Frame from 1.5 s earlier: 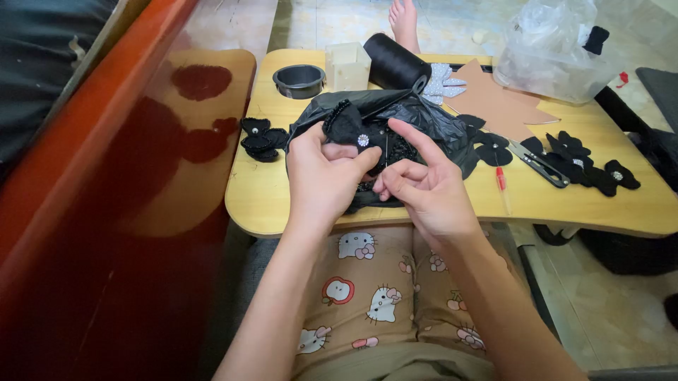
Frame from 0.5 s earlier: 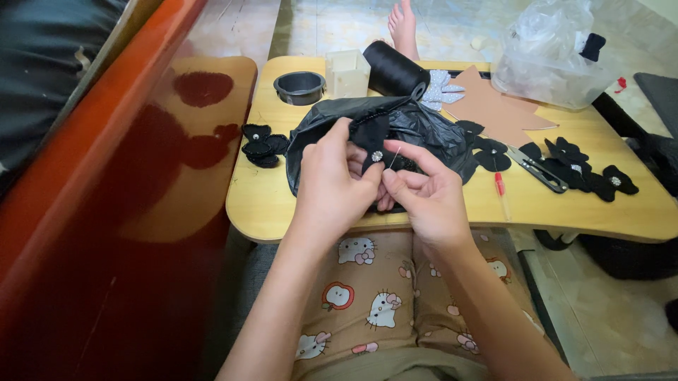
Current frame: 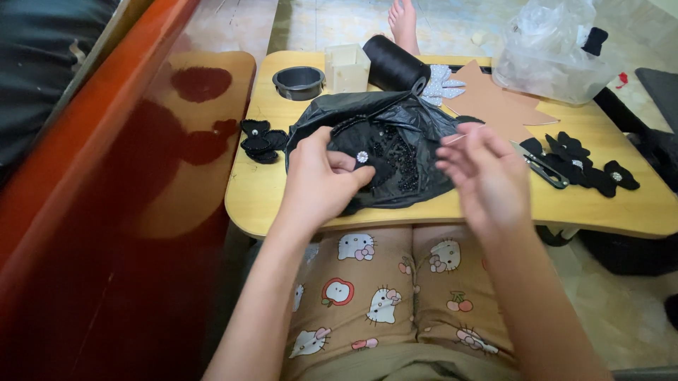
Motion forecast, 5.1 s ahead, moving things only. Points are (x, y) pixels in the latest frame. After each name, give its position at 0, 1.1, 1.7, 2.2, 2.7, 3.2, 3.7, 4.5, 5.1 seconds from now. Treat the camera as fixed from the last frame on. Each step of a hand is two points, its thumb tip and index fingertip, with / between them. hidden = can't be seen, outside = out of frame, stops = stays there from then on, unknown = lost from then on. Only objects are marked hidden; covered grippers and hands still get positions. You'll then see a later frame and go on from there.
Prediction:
black fabric bow with rhinestone and beaded edge: (362, 156) (332, 156) (336, 148) (367, 151) (371, 150) (343, 160) (277, 144) (273, 158) (271, 168)
thin sewing needle with thread: (457, 139) (549, 123) (468, 142) (393, 160) (394, 161) (516, 123) (464, 145) (397, 174) (392, 180)
left hand: (364, 176)/(349, 149) (336, 173)/(309, 145) (348, 161)/(329, 157) (377, 175)/(360, 162) (383, 184)/(364, 160) (337, 189)/(328, 164) (290, 173)/(265, 154) (299, 159)/(286, 152) (288, 161)/(282, 160)
right hand: (475, 130)/(461, 126) (534, 128)/(527, 130) (446, 135)/(427, 140) (394, 167)/(389, 168) (395, 167)/(393, 171) (520, 129)/(509, 130) (466, 141)/(456, 140) (406, 187)/(406, 178) (404, 193)/(403, 183)

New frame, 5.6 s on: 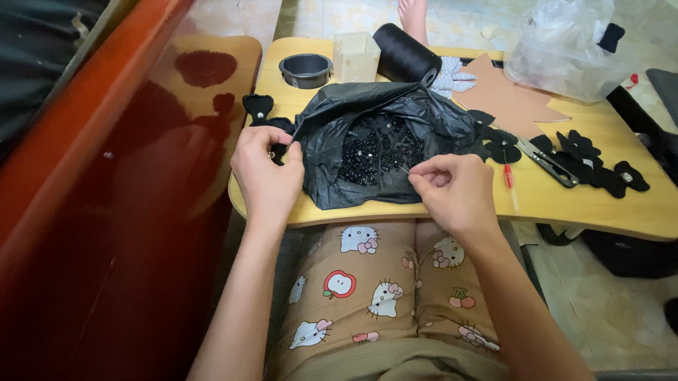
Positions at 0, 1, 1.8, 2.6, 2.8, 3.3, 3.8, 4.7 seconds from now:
left hand: (295, 149)/(290, 146) (295, 148)/(290, 146) (295, 150)/(291, 148) (294, 149)/(289, 147) (295, 149)/(290, 147) (296, 150)/(290, 147) (310, 137)/(306, 145) (396, 175)/(395, 179)
right hand: (418, 184)/(415, 175) (418, 186)/(415, 178) (417, 185)/(414, 176) (415, 184)/(410, 176) (414, 187)/(410, 178) (414, 185)/(410, 176) (410, 181)/(408, 168) (397, 164)/(400, 155)

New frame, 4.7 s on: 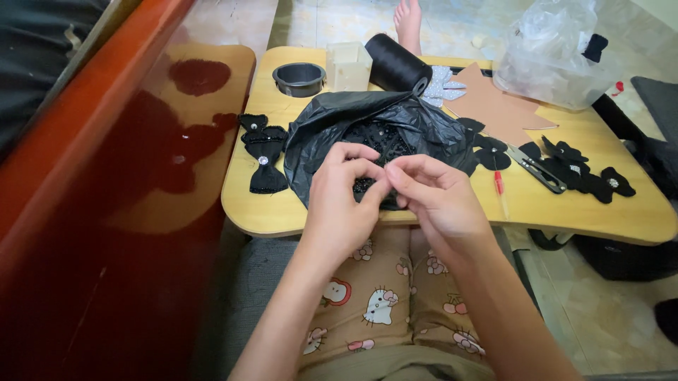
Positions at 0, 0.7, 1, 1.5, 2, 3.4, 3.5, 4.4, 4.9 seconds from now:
black fabric bow with rhinestone and beaded edge: (264, 162) (317, 205) (370, 222) (348, 236) (361, 216) (389, 165) (393, 167) (392, 168) (313, 144)
thin sewing needle with thread: (383, 168) hidden hidden hidden (383, 195) (410, 185) (407, 189) (408, 186) hidden
left hand: (385, 181)/(384, 185) (335, 196)/(339, 202) (368, 174)/(370, 192) (376, 199)/(377, 202) (372, 192)/(374, 168) (386, 183)/(399, 196) (389, 183)/(402, 198) (408, 205)/(404, 216) (320, 177)/(323, 187)
right hand: (387, 170)/(389, 161) (518, 133)/(507, 146) (482, 149)/(476, 157) (384, 201)/(368, 192) (395, 209)/(393, 204) (426, 191)/(415, 185) (422, 196)/(416, 189) (422, 193)/(419, 184) (485, 175)/(482, 173)

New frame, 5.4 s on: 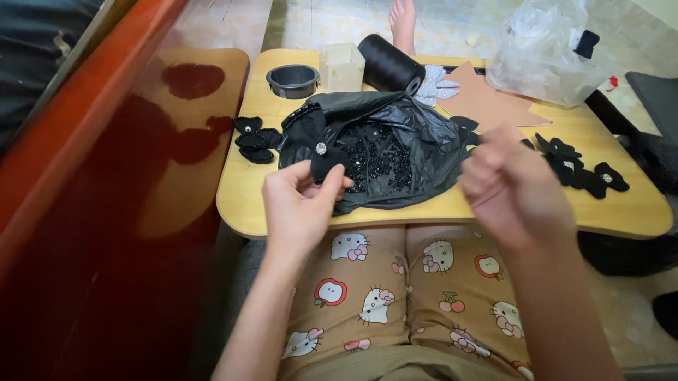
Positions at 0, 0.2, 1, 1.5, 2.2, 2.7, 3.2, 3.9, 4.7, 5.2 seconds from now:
black fabric bow with rhinestone and beaded edge: (321, 148) (329, 154) (338, 165) (345, 168) (345, 168) (349, 171) (349, 170) (352, 170) (333, 174) (336, 174)
thin sewing needle with thread: hidden hidden (375, 180) (378, 180) (379, 181) (381, 181) (377, 188) (379, 188) (371, 175) (445, 153)
left hand: (338, 174)/(343, 177) (353, 176)/(358, 178) (366, 183)/(371, 183) (371, 186)/(374, 190) (372, 187)/(375, 186) (373, 189)/(378, 189) (367, 186)/(370, 187) (367, 186)/(371, 186) (360, 189)/(370, 194) (359, 190)/(372, 192)
right hand: (491, 150)/(505, 149) (422, 178)/(411, 174) (387, 189)/(377, 200) (389, 190)/(382, 201) (389, 190)/(381, 202) (389, 189)/(382, 199) (434, 119)/(440, 118) (411, 101)/(417, 100) (375, 171)/(369, 185) (432, 155)/(424, 162)

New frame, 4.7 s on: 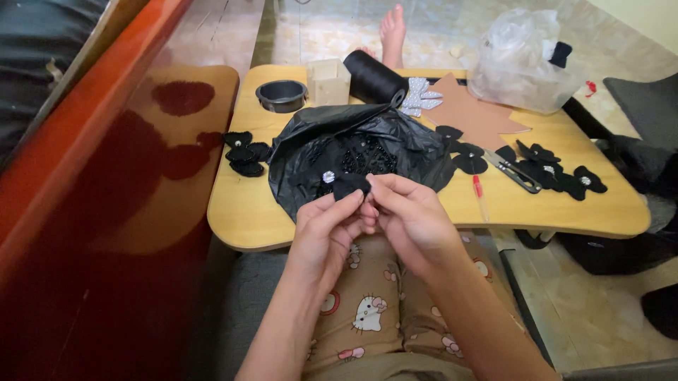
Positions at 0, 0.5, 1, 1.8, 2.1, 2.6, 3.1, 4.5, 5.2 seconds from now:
black fabric bow with rhinestone and beaded edge: (331, 178) (333, 177) (307, 166) (344, 177) (375, 195) (387, 215) (376, 217) (364, 213) (370, 211)
thin sewing needle with thread: (369, 179) (441, 156) (516, 133) (383, 208) (407, 198) (413, 203) (404, 189) (399, 189) (394, 189)
left hand: (358, 192)/(368, 197) (356, 193)/(370, 195) (327, 182)/(342, 183) (374, 198)/(381, 205) (363, 203)/(370, 169) (398, 229)/(398, 217) (391, 212)/(394, 204) (371, 187)/(379, 193) (375, 195)/(386, 199)
right hand: (372, 175)/(366, 188) (428, 158)/(419, 165) (531, 134)/(513, 144) (391, 200)/(388, 209) (415, 185)/(412, 198) (417, 181)/(419, 197) (411, 186)/(411, 197) (408, 186)/(396, 185) (392, 195)/(389, 190)

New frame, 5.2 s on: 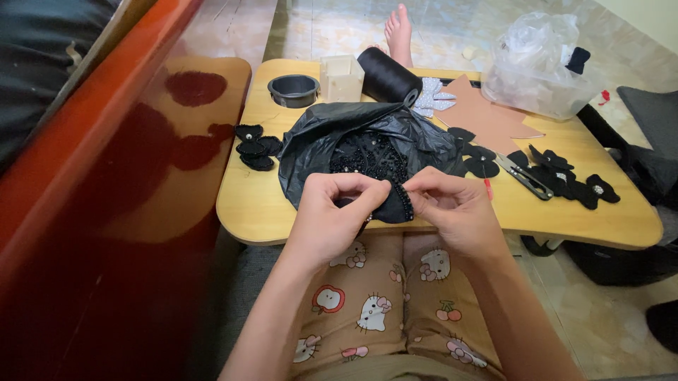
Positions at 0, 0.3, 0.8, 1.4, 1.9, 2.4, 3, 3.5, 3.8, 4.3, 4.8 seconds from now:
black fabric bow with rhinestone and beaded edge: (379, 208) (380, 209) (383, 212) (382, 210) (383, 211) (383, 211) (384, 212) (384, 212) (384, 209) (371, 207) (349, 192)
left hand: (385, 192)/(395, 197) (385, 190)/(397, 196) (389, 192)/(396, 199) (388, 186)/(395, 195) (390, 189)/(395, 196) (390, 186)/(397, 195) (391, 186)/(399, 194) (388, 191)/(396, 197) (385, 191)/(393, 196) (383, 198)/(376, 206) (361, 179)/(356, 184)
right hand: (401, 194)/(398, 189) (401, 194)/(399, 187) (399, 197)/(403, 185) (400, 197)/(403, 185) (399, 197)/(404, 186) (400, 194)/(403, 186) (400, 196)/(404, 188) (405, 196)/(407, 186) (405, 189)/(405, 171) (441, 168)/(444, 167) (510, 138)/(499, 149)

